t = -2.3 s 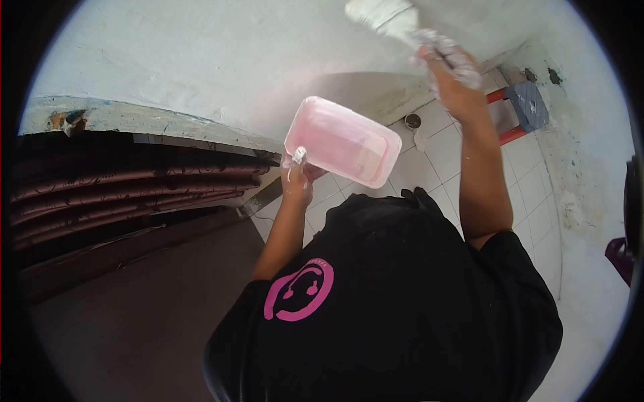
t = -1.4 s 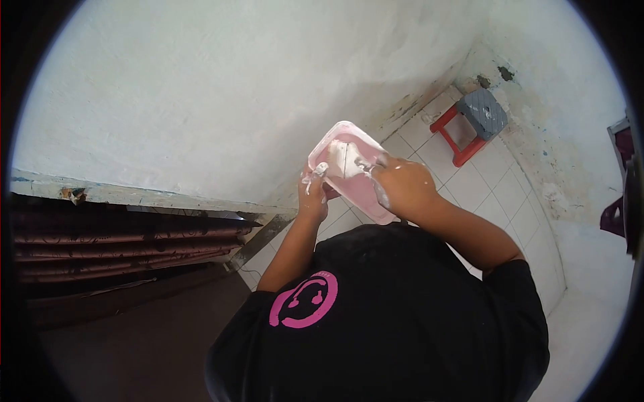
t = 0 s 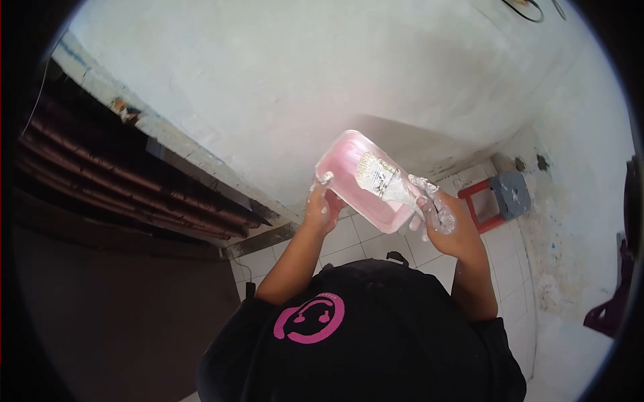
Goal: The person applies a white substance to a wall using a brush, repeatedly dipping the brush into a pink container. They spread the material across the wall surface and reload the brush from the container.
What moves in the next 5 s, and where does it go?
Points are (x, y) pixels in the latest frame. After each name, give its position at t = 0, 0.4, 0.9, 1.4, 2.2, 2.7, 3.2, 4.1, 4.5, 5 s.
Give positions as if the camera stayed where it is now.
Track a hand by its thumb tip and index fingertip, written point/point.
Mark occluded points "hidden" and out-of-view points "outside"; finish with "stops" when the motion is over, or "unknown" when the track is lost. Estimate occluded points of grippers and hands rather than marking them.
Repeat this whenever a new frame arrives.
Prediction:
pink plastic container: (366, 181) (359, 183) (342, 184) (334, 188) (322, 193) (314, 201) (314, 203) (308, 205) (309, 202) (305, 210)
white-coated paintbrush: (394, 187) (345, 187) (362, 198) (332, 192) (380, 157) (358, 85) (371, 44) (345, 41) (329, 36) (337, 71)
left hand: (330, 175)/(336, 160) (325, 195)/(322, 164) (311, 198)/(301, 168) (301, 201)/(300, 176) (284, 200)/(287, 188) (276, 208)/(283, 195) (277, 211)/(280, 200) (273, 215)/(275, 204) (274, 213)/(275, 203) (272, 221)/(273, 211)
right hand: (421, 202)/(415, 200) (367, 193)/(362, 183) (383, 214)/(383, 207) (355, 211)/(355, 204) (384, 192)/(378, 176) (365, 125)/(366, 113) (388, 67)/(386, 53) (372, 54)/(370, 43) (348, 103)/(353, 67) (363, 92)/(362, 73)

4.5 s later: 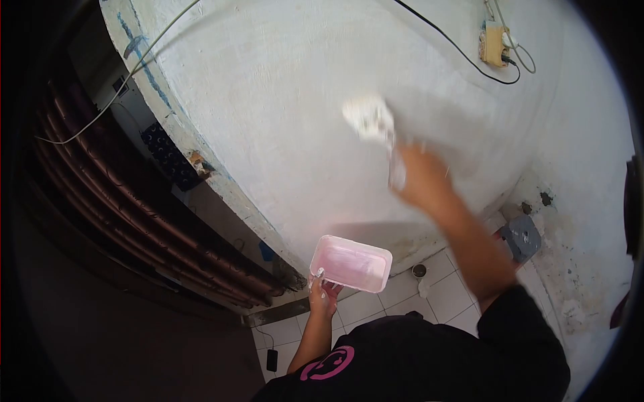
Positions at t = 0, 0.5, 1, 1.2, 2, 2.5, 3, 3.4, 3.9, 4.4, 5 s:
pink plastic container: (351, 263) (346, 270) (336, 263) (330, 267) (315, 270) (341, 269) (352, 292) (342, 300) (329, 292) (321, 283) (321, 272)
white-coated paintbrush: (378, 128) (384, 154) (350, 169) (359, 222) (364, 193) (391, 211) (393, 242) (389, 181) (368, 237) (369, 253) (364, 229)
left hand: (321, 273)/(320, 265) (317, 280)/(317, 272) (308, 273)/(306, 267) (304, 278)/(302, 271) (283, 276)/(290, 266) (316, 278)/(321, 269) (332, 312)/(332, 303) (323, 323)/(323, 312) (308, 309)/(309, 299) (295, 292)/(299, 281) (296, 285)/(302, 272)
right hand: (393, 178)/(395, 151) (403, 169)/(400, 155) (366, 212)/(366, 198) (372, 250)/(371, 238) (372, 231)/(377, 219) (397, 224)/(399, 218) (395, 249)/(396, 253) (394, 200)/(388, 205) (373, 243)/(373, 252) (368, 257)/(373, 265) (369, 240)/(371, 248)

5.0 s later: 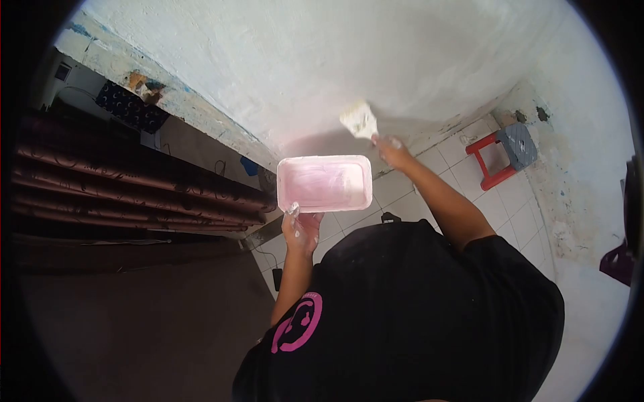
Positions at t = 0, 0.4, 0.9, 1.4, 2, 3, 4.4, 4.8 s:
pink plastic container: (324, 184) (326, 188) (339, 203) (355, 204) (343, 212) stops
white-coated paintbrush: (364, 127) (379, 83) (388, 187) (346, 207) (367, 215) (377, 203) (355, 219) (374, 225)
left hand: (296, 205)/(300, 187) (299, 212)/(302, 195) (316, 221)/(310, 202) (330, 222)/(319, 198) (319, 228)/(303, 207) (321, 225)/(308, 204) (325, 226)/(313, 203) (322, 227)/(309, 207)
right hand: (372, 139)/(374, 148) (394, 100)/(388, 107) (406, 205)/(403, 202) (366, 223)/(363, 211) (388, 229)/(389, 223) (392, 215)/(387, 201) (377, 231)/(379, 222) (397, 235)/(393, 224)

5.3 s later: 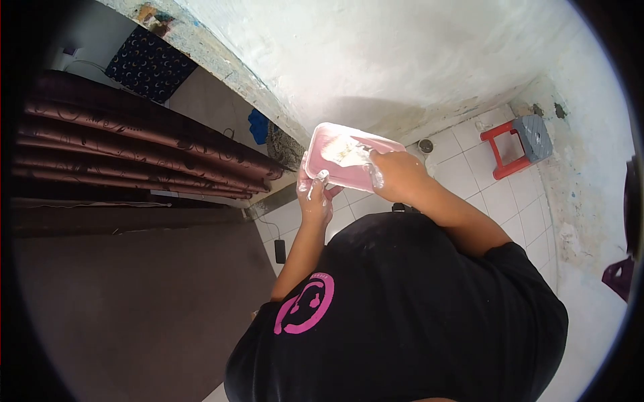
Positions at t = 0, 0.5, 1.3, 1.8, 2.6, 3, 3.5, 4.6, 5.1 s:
pink plastic container: (354, 157) (338, 142) (328, 142) (333, 161) (331, 169) (335, 166) (342, 163) (347, 160) (353, 155)
white-coated paintbrush: (355, 154) (387, 124) outside (400, 61) outside (397, 70) (397, 57) outside (433, 26)
left hand: (327, 172)/(313, 152) (308, 157)/(296, 139) (296, 163)/(286, 147) (299, 180)/(295, 167) (296, 189)/(294, 175) (300, 185)/(296, 170) (309, 182)/(302, 166) (314, 177)/(307, 162) (320, 172)/(314, 158)
right hand: (378, 176)/(379, 166) (409, 139)/(393, 137) outside (404, 66)/(403, 72) (425, 16)/(425, 16) (405, 88)/(408, 85) (419, 71)/(407, 60) outside (442, 42)/(435, 32)

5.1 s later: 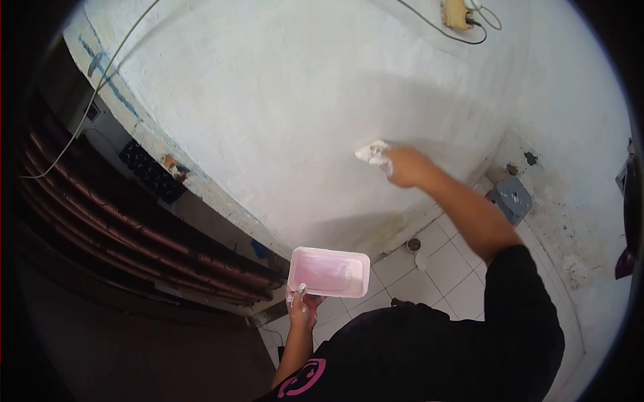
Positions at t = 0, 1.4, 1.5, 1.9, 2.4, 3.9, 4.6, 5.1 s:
pink plastic container: (329, 272) (355, 251) (352, 257) (368, 259) (396, 244) (437, 196) (428, 206) (434, 196)
white-coated paintbrush: (377, 155) (400, 175) (404, 167) (407, 48) (435, 95) (480, 42) (463, 32) (473, 84)
left hand: (303, 287)/(299, 276) (332, 273)/(328, 264) (331, 274)/(326, 265) (346, 273)/(341, 264) (373, 258)/(368, 251) (419, 208)/(416, 203) (406, 216)/(405, 211) (417, 210)/(413, 204)
right hand: (385, 168)/(380, 159) (414, 186)/(407, 178) (418, 177)/(411, 170) (416, 66)/(415, 56) (445, 109)/(441, 102) (483, 52)/(484, 48) (464, 46)/(464, 40) (479, 92)/(475, 86)

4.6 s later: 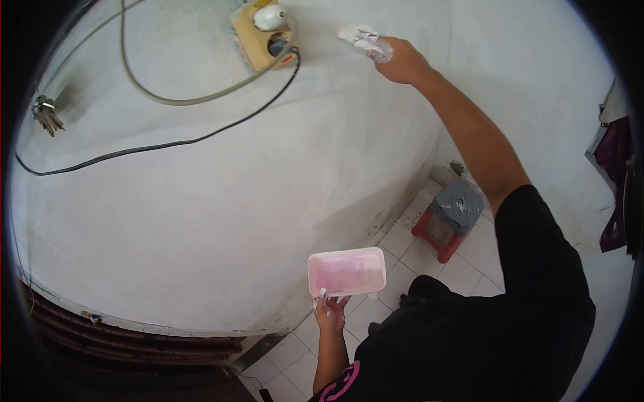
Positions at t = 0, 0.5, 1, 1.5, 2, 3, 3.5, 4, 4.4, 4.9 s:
pink plastic container: (347, 272) (351, 264) (359, 254) (367, 242) (381, 230) (392, 224) (384, 241) (367, 253) (359, 265) (354, 271)
white-coated paintbrush: (366, 42) (389, 111) (394, 159) (401, 79) outside (416, 141) (405, 175) (388, 161) (387, 149) (384, 154)
left hand: (321, 292)/(322, 281) (329, 289)/(327, 277) (338, 281)/(337, 266) (347, 275)/(342, 258) (360, 256)/(354, 244) (372, 246)/(364, 234) (364, 265)/(357, 253) (350, 276)/(344, 264) (348, 287)/(339, 276) (345, 293)/(336, 282)
right hand: (368, 63)/(370, 52) (397, 121)/(392, 112) (404, 173)/(399, 164) (414, 100)/(407, 86) (437, 18)/(433, 10) (427, 153)/(419, 145) (412, 184)/(404, 174) (396, 173)/(395, 168) (393, 160)/(394, 157) (388, 163)/(390, 160)

